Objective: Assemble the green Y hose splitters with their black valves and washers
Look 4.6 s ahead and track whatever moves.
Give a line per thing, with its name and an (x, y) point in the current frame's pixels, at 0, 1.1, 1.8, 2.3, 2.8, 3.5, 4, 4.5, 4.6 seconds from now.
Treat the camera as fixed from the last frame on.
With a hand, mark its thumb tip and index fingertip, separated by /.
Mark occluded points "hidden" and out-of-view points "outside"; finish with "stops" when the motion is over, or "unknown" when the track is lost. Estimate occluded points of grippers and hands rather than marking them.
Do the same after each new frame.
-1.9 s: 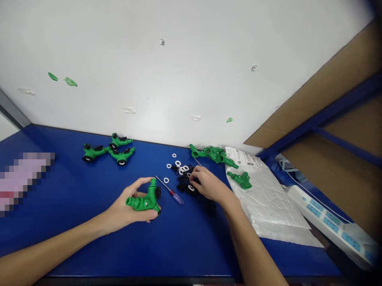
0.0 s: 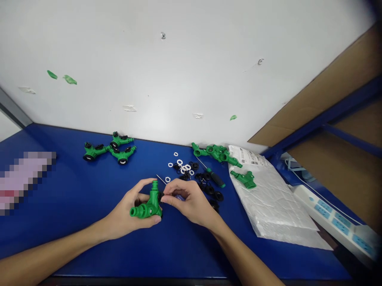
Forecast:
green Y hose splitter: (150, 207) (150, 200) (141, 184) (143, 188) (143, 188) (142, 188) (139, 186) stops
screwdriver with red and clear purple handle: (173, 190) (172, 191) (180, 178) (176, 179) (175, 180) (177, 182) (172, 185) (170, 184) (169, 183)
left hand: (161, 217)/(157, 183) (154, 190)/(154, 175) (144, 174)/(139, 162) (148, 177)/(143, 166) (148, 178)/(142, 166) (149, 181)/(143, 168) (146, 176)/(140, 164) stops
right hand: (160, 198)/(162, 199) (169, 185)/(170, 191) (185, 179)/(183, 175) (181, 182)/(178, 178) (181, 183)/(176, 180) (178, 183)/(178, 181) (173, 186)/(176, 190) (172, 186)/(172, 185) (172, 188)/(171, 183)

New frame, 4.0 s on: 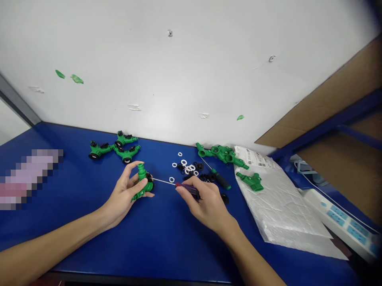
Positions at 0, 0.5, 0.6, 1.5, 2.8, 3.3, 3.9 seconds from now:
left hand: (150, 176)/(144, 163) (149, 175)/(143, 163) (149, 174)/(142, 162) (149, 177)/(143, 164) (151, 178)/(148, 169) (154, 183)/(151, 174) (151, 178)/(147, 170)
right hand: (177, 187)/(180, 190) (177, 187)/(176, 185) (176, 188)/(175, 184) (177, 188)/(180, 194) (176, 191)/(179, 195) (182, 187)/(182, 197) (175, 191)/(176, 192)

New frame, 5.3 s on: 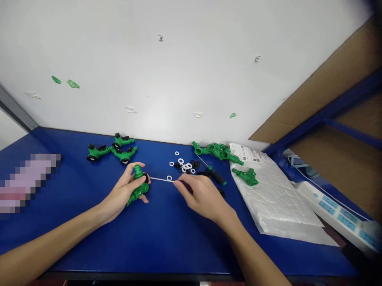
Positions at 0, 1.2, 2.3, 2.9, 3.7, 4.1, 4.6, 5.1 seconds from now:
green Y hose splitter: (139, 187) (151, 192) (154, 203) (155, 199) (153, 199) (153, 199) (155, 203) (156, 199)
left hand: (147, 174)/(146, 165) (156, 198)/(151, 192) (159, 208)/(158, 207) (161, 205)/(159, 201) (156, 206)/(159, 198) (156, 206)/(160, 198) (159, 211)/(163, 204) (159, 205)/(160, 198)
right hand: (176, 181)/(181, 189) (178, 176)/(173, 170) (162, 199)/(151, 201) (169, 195)/(156, 197) (160, 205)/(156, 189) (163, 201)/(153, 192) (166, 203)/(151, 208) (162, 199)/(155, 193)

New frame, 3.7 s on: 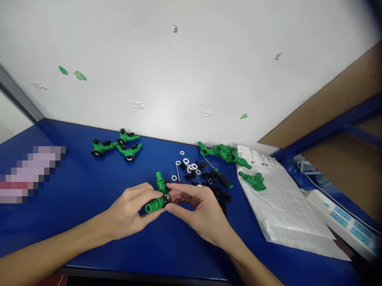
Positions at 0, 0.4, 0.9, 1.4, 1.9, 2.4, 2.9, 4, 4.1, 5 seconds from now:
green Y hose splitter: (159, 199) (159, 200) (161, 204) (161, 200) (161, 199) (162, 200) (160, 193) (165, 197) (163, 194) (161, 188)
small black valve knob: (167, 199) (167, 200) (166, 206) (165, 198) (165, 195) (166, 193) (160, 183) (161, 187) (161, 186) (157, 183)
left hand: (161, 207)/(164, 199) (161, 206)/(165, 199) (164, 212)/(168, 205) (164, 206)/(165, 199) (162, 204)/(165, 187) (163, 201)/(164, 190) (160, 193)/(159, 181) (166, 198)/(163, 197) (165, 197)/(163, 190) (161, 192)/(159, 181)
right hand: (166, 207)/(162, 189) (169, 203)/(159, 193) (172, 205)/(157, 209) (169, 200)/(161, 194) (167, 199)/(165, 195) (169, 192)/(162, 193) (159, 213)/(162, 182) (164, 201)/(165, 188) (161, 207)/(165, 188) (201, 181)/(200, 185)

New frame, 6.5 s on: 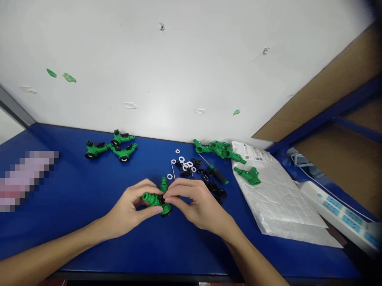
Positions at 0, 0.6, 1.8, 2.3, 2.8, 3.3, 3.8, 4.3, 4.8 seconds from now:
green Y hose splitter: (158, 201) (158, 201) (156, 200) (155, 200) (154, 199) (154, 192) (145, 180) stops
screwdriver with red and clear purple handle: (175, 178) (175, 178) (175, 178) (175, 178) (175, 178) (175, 178) (184, 173) (180, 176) (185, 174)
small black valve knob: (161, 199) (160, 199) (158, 198) (158, 197) (157, 197) (155, 192) (148, 178) stops
left hand: (163, 207)/(166, 201) (162, 206)/(165, 203) (161, 205)/(163, 198) (160, 205)/(162, 198) (159, 204)/(162, 198) (158, 197)/(160, 193) (151, 183)/(150, 177) stops
right hand: (165, 197)/(163, 204) (162, 198)/(164, 203) (161, 199)/(161, 203) (164, 198)/(162, 203) (161, 201)/(162, 201) (173, 193)/(184, 196) (205, 172)/(201, 166) (200, 176)/(193, 170) (205, 175)/(199, 168)

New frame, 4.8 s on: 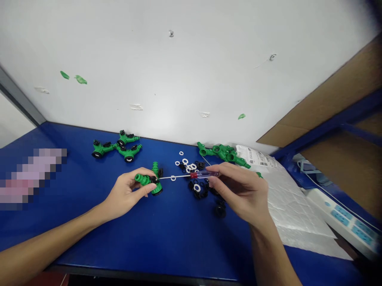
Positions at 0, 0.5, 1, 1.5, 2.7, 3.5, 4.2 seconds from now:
screwdriver with red and clear purple handle: (190, 176) (187, 179) (187, 179) (188, 183) (185, 187) stops
small black valve knob: (153, 180) (154, 182) (155, 183) (155, 185) (155, 188) (155, 185) (154, 184)
left hand: (156, 185)/(156, 180) (157, 188)/(157, 183) (157, 188)/(158, 185) (157, 190)/(158, 188) (156, 191)/(158, 187) (157, 189)/(157, 186) (157, 188)/(156, 184)
right hand: (210, 178)/(204, 171) (206, 178)/(201, 176) (198, 181)/(194, 175) (192, 183)/(192, 185) (185, 187)/(185, 189) stops

